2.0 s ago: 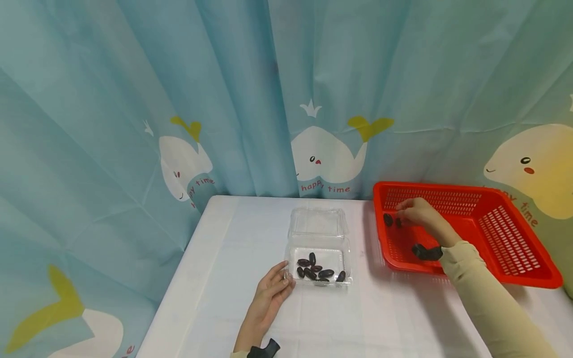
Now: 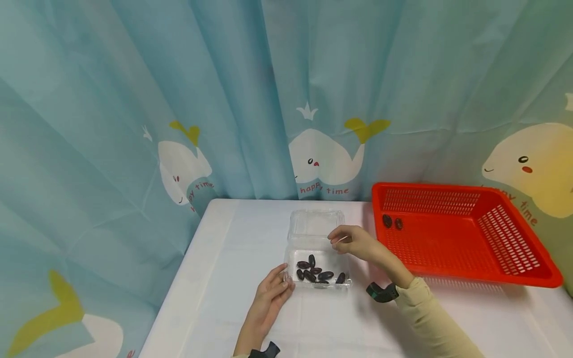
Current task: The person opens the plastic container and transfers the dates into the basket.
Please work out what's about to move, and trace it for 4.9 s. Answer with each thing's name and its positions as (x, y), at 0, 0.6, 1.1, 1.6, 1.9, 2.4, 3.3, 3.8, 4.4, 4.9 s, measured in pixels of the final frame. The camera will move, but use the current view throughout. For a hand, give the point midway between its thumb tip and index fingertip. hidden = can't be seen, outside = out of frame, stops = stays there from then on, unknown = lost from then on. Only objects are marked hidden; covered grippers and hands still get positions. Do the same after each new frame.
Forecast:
dark brown date: (312, 261) (312, 261) (312, 261) (310, 258) (308, 259) (308, 259) (323, 237) (341, 225) (360, 217) (381, 203)
right hand: (331, 244) (318, 259) (312, 262) (306, 260) (306, 263) (307, 262) (320, 239) (338, 223) (359, 212) (385, 197)

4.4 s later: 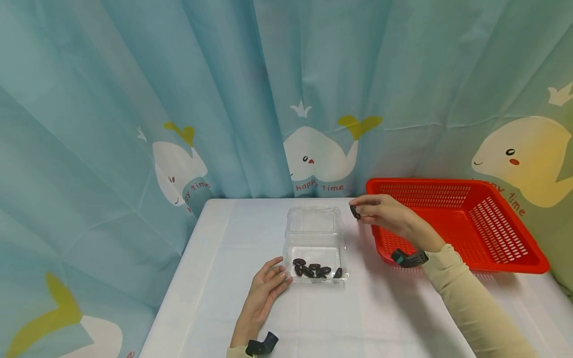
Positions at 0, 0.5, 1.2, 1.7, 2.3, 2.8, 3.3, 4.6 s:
dark brown date: (355, 212) (375, 198) (397, 197) (401, 207) (402, 219) (401, 219) (401, 219) hidden
right hand: (354, 208) (379, 192) (405, 195) (404, 204) (402, 215) (400, 216) (403, 215) (355, 226)

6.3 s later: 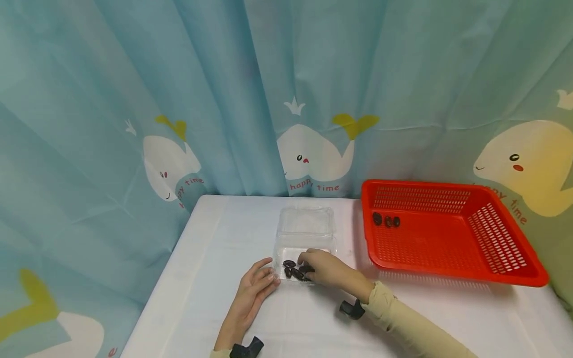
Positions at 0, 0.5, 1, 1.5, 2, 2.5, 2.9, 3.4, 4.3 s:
dark brown date: (304, 268) (304, 269) (303, 268) (302, 267) (304, 259) (312, 254) (318, 248) (339, 232) (389, 213)
right hand: (303, 273) (302, 273) (303, 272) (301, 270) (302, 263) (309, 255) (315, 247) (339, 231) (387, 210)

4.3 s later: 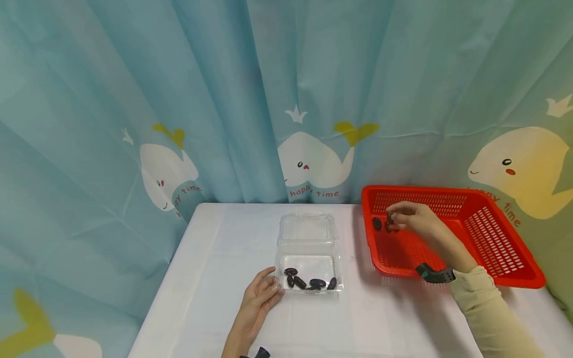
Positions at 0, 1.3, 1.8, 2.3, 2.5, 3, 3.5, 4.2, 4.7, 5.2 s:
dark brown date: (390, 218) (409, 225) (407, 227) (406, 229) stops
right hand: (389, 215) (408, 221) unknown

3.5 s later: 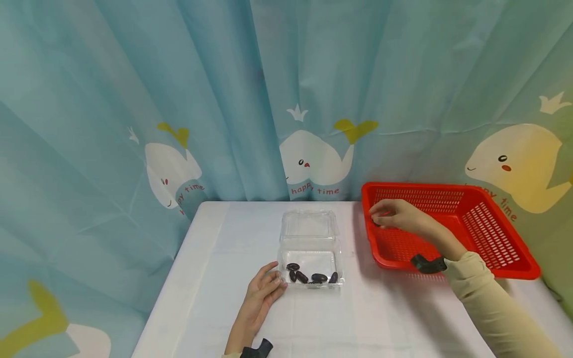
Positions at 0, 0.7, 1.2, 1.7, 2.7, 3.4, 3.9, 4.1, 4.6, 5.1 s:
dark brown date: (319, 277) (319, 277) (319, 277) (319, 277) (319, 278) (320, 275) (324, 262) (326, 253) (340, 238) (365, 217)
right hand: (372, 219) (348, 236) (331, 252) (319, 265) (313, 278) (315, 275) (320, 261) (322, 252) (336, 235) (363, 215)

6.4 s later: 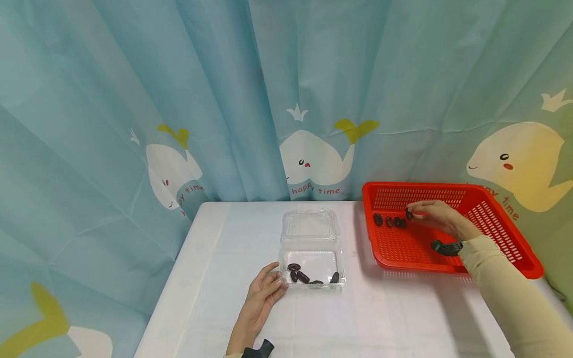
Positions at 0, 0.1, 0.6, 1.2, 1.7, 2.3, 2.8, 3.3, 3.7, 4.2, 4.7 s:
dark brown date: (408, 213) (410, 216) (413, 223) stops
right hand: (408, 210) (408, 212) (414, 218) (414, 221) (406, 214) (371, 221) (340, 238) (315, 254) (299, 261) (290, 268) (288, 274)

